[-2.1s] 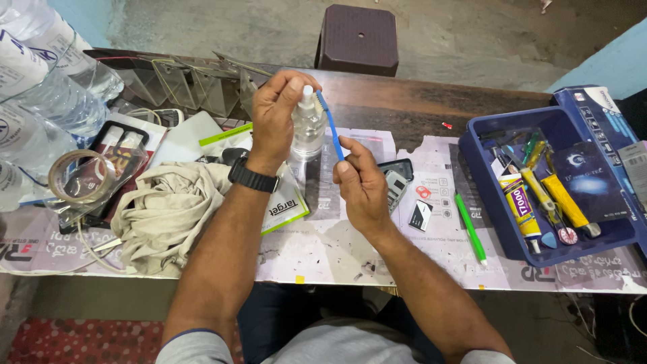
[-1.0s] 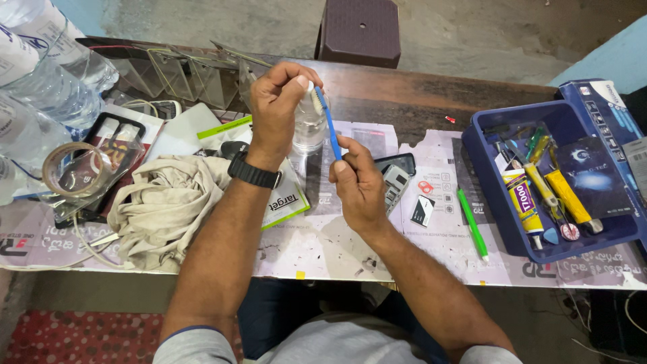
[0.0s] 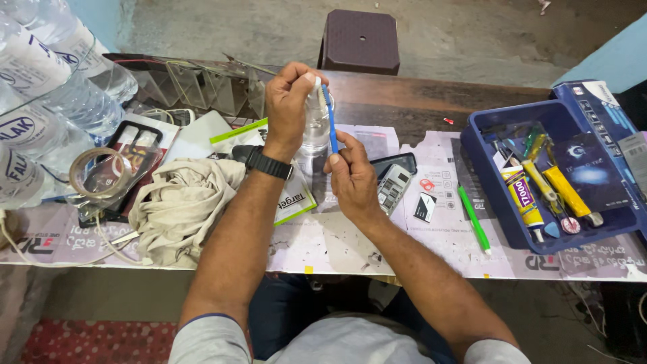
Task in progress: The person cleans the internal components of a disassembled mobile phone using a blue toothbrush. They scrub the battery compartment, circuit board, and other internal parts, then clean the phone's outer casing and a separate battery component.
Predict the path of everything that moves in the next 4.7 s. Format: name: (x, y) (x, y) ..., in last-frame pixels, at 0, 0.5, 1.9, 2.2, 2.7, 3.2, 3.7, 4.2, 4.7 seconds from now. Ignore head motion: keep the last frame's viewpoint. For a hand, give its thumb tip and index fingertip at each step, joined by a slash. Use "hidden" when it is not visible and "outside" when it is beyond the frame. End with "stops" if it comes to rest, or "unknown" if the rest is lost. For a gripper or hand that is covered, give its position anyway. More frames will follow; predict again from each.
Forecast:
blue toothbrush: (333, 127) (332, 130) (431, 211) (436, 210) (411, 202) (413, 188) (415, 182) (405, 193) (385, 199)
grey opened mobile phone body: (393, 187) (393, 187) (391, 175) (393, 168) (393, 156) (389, 165) (391, 165) (383, 151) (378, 149)
left hand: (309, 77)/(318, 84) (310, 78)/(317, 84) (390, 198)/(372, 182) (390, 183)/(380, 173) (378, 134)/(405, 152) (370, 126)/(408, 159) (374, 128)/(409, 162) (373, 138)/(399, 154) (363, 135)/(395, 149)
right hand: (329, 152)/(332, 126) (328, 151)/(329, 125) (447, 224)/(431, 211) (450, 224)/(438, 208) (423, 223)/(422, 202) (425, 210)/(417, 190) (425, 204)/(419, 184) (414, 219)/(412, 197) (403, 221)/(398, 199)

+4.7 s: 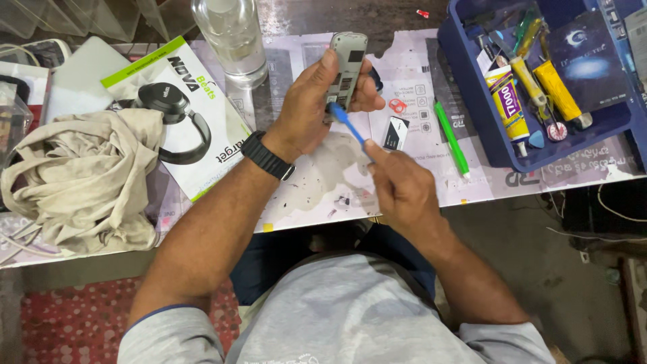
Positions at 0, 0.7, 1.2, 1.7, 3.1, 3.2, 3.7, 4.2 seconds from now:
blue toothbrush: (359, 138) (362, 131) (378, 123) (378, 124) (368, 111) (379, 106) (361, 109) (366, 132)
grey opened mobile phone body: (345, 74) (342, 53) (340, 59) (339, 62) (342, 71) (344, 72) (344, 72) (335, 66)
left hand: (322, 52)/(369, 66) (310, 23)/(371, 47) (314, 36)/(372, 49) (306, 33)/(367, 49) (305, 29)/(370, 57) (308, 30)/(372, 59) (304, 30)/(369, 62) (302, 27)/(361, 56)
right hand: (382, 163)/(375, 138) (386, 159)/(380, 132) (389, 160)/(385, 132) (388, 154)/(384, 129) (384, 140)/(385, 116) (385, 138)/(386, 113) (376, 138)/(376, 113) (388, 156)/(381, 132)

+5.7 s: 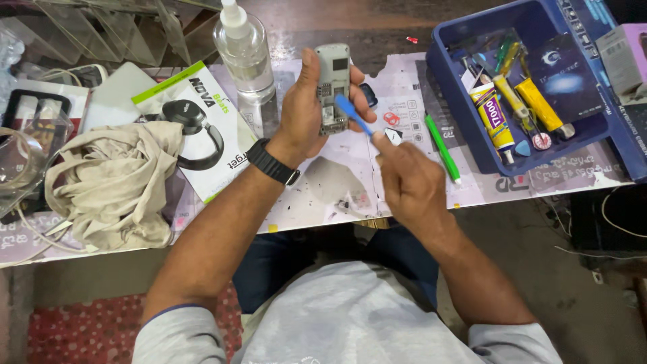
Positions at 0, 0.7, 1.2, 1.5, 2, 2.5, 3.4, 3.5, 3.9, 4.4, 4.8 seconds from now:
blue toothbrush: (367, 130) (361, 140) (383, 133) (383, 131) (373, 142) (386, 133) (369, 151) (383, 140) (375, 128) (364, 130) (333, 160)
grey opened mobile phone body: (334, 88) (339, 119) (334, 125) (335, 125) (331, 124) (324, 126) (322, 124) (327, 125) (337, 118) (335, 122) (322, 114)
left hand: (301, 52)/(358, 79) (314, 60)/(368, 103) (316, 66)/(364, 118) (315, 70)/(365, 117) (304, 69)/(361, 115) (292, 69)/(356, 130) (295, 75)/(354, 123) (321, 102)/(351, 128) (350, 146)/(353, 137) (322, 100)/(356, 123) (276, 71)/(351, 110)
right hand: (380, 161)/(373, 138) (389, 159)/(375, 137) (400, 160)/(392, 138) (396, 157)/(393, 136) (390, 162)/(386, 143) (397, 163)/(387, 146) (394, 169)/(381, 151) (396, 165)/(388, 145) (390, 155)/(380, 134) (382, 156)/(371, 134) (358, 183)/(338, 161)

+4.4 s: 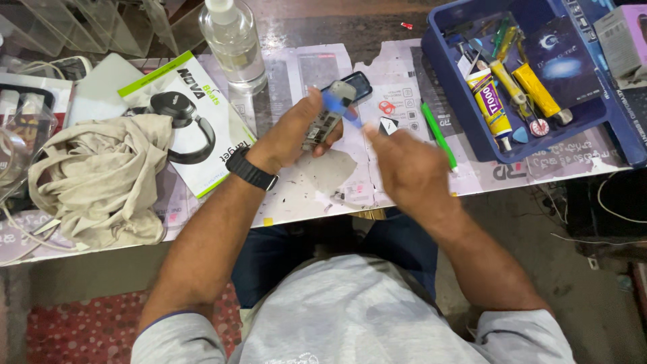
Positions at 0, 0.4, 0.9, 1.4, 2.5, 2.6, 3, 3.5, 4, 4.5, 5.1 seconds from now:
blue toothbrush: (357, 122) (326, 154) (352, 129) (346, 138) (356, 139) (351, 142) (357, 135) (356, 134) (359, 133) (353, 128) (355, 135)
grey opened mobile phone body: (328, 115) (314, 107) (320, 114) (319, 116) (322, 118) (322, 117) (324, 120) (321, 117) (324, 116) (325, 115) (327, 121)
left hand: (313, 92)/(349, 116) (266, 64)/(343, 103) (279, 67)/(348, 99) (279, 66)/(348, 110) (290, 69)/(349, 107) (292, 69)/(350, 107) (295, 71)/(352, 111) (288, 68)/(350, 108) (296, 68)/(352, 111) (302, 68)/(352, 111) (313, 74)/(355, 115)
right hand: (376, 149)/(364, 126) (353, 177)/(331, 155) (372, 153)/(357, 133) (372, 158)/(356, 138) (376, 160)/(363, 140) (378, 161)/(363, 143) (381, 156)/(363, 136) (380, 154)/(363, 135) (382, 153)/(364, 134) (378, 151)/(361, 133) (376, 155)/(361, 136)

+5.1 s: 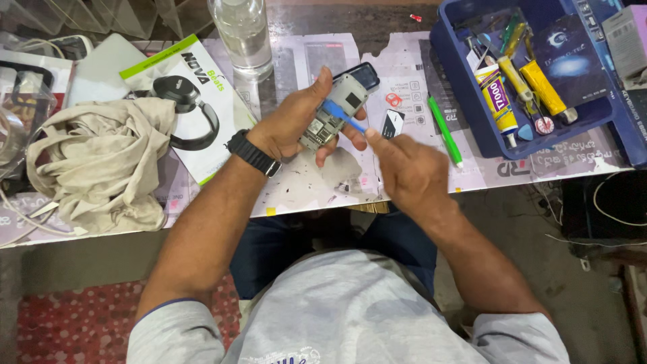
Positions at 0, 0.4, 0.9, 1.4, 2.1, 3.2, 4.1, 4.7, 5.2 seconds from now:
blue toothbrush: (361, 128) (368, 130) (364, 128) (363, 134) (360, 126) (336, 145) (346, 128) (350, 135) (354, 133)
grey opened mobile phone body: (333, 113) (331, 110) (327, 107) (324, 106) (322, 107) (325, 103) (325, 94) stops
left hand: (320, 64)/(360, 108) (311, 63)/(358, 105) (306, 62)/(355, 95) (303, 66)/(351, 95) (293, 61)/(352, 94) (306, 58)/(350, 104) (307, 56)/(345, 94) stops
right hand: (381, 150)/(366, 130) (390, 151)/(374, 131) (387, 149)/(371, 129) (385, 155)/(370, 135) (382, 149)/(367, 131) (364, 162)/(350, 142) (363, 148)/(352, 129) (372, 156)/(355, 136) (378, 156)/(358, 138)

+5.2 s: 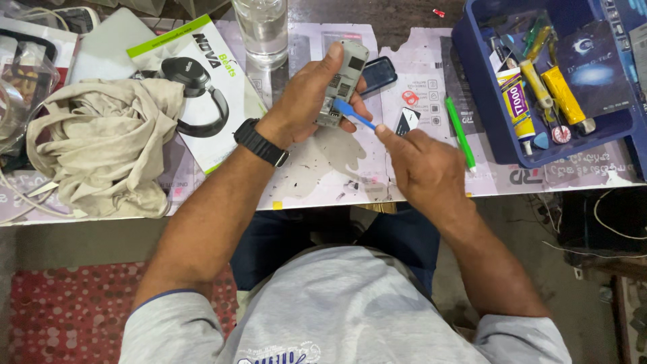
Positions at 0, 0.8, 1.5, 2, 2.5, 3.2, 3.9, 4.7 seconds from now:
grey opened mobile phone body: (343, 84) (352, 90) (333, 69) (330, 65) (333, 64) (339, 62) stops
left hand: (331, 43)/(361, 86) (344, 54)/(361, 98) (311, 37)/(353, 71) (309, 31)/(350, 62) (303, 26)/(356, 58) (310, 32)/(361, 55) (315, 38)/(363, 57) (315, 37)/(364, 56)
right hand: (393, 151)/(376, 131) (401, 148)/(386, 130) (380, 155)/(374, 132) (372, 149)/(369, 123) (376, 153)/(374, 128) (374, 155)/(377, 129) (377, 158)/(378, 133) (380, 158)/(381, 133)

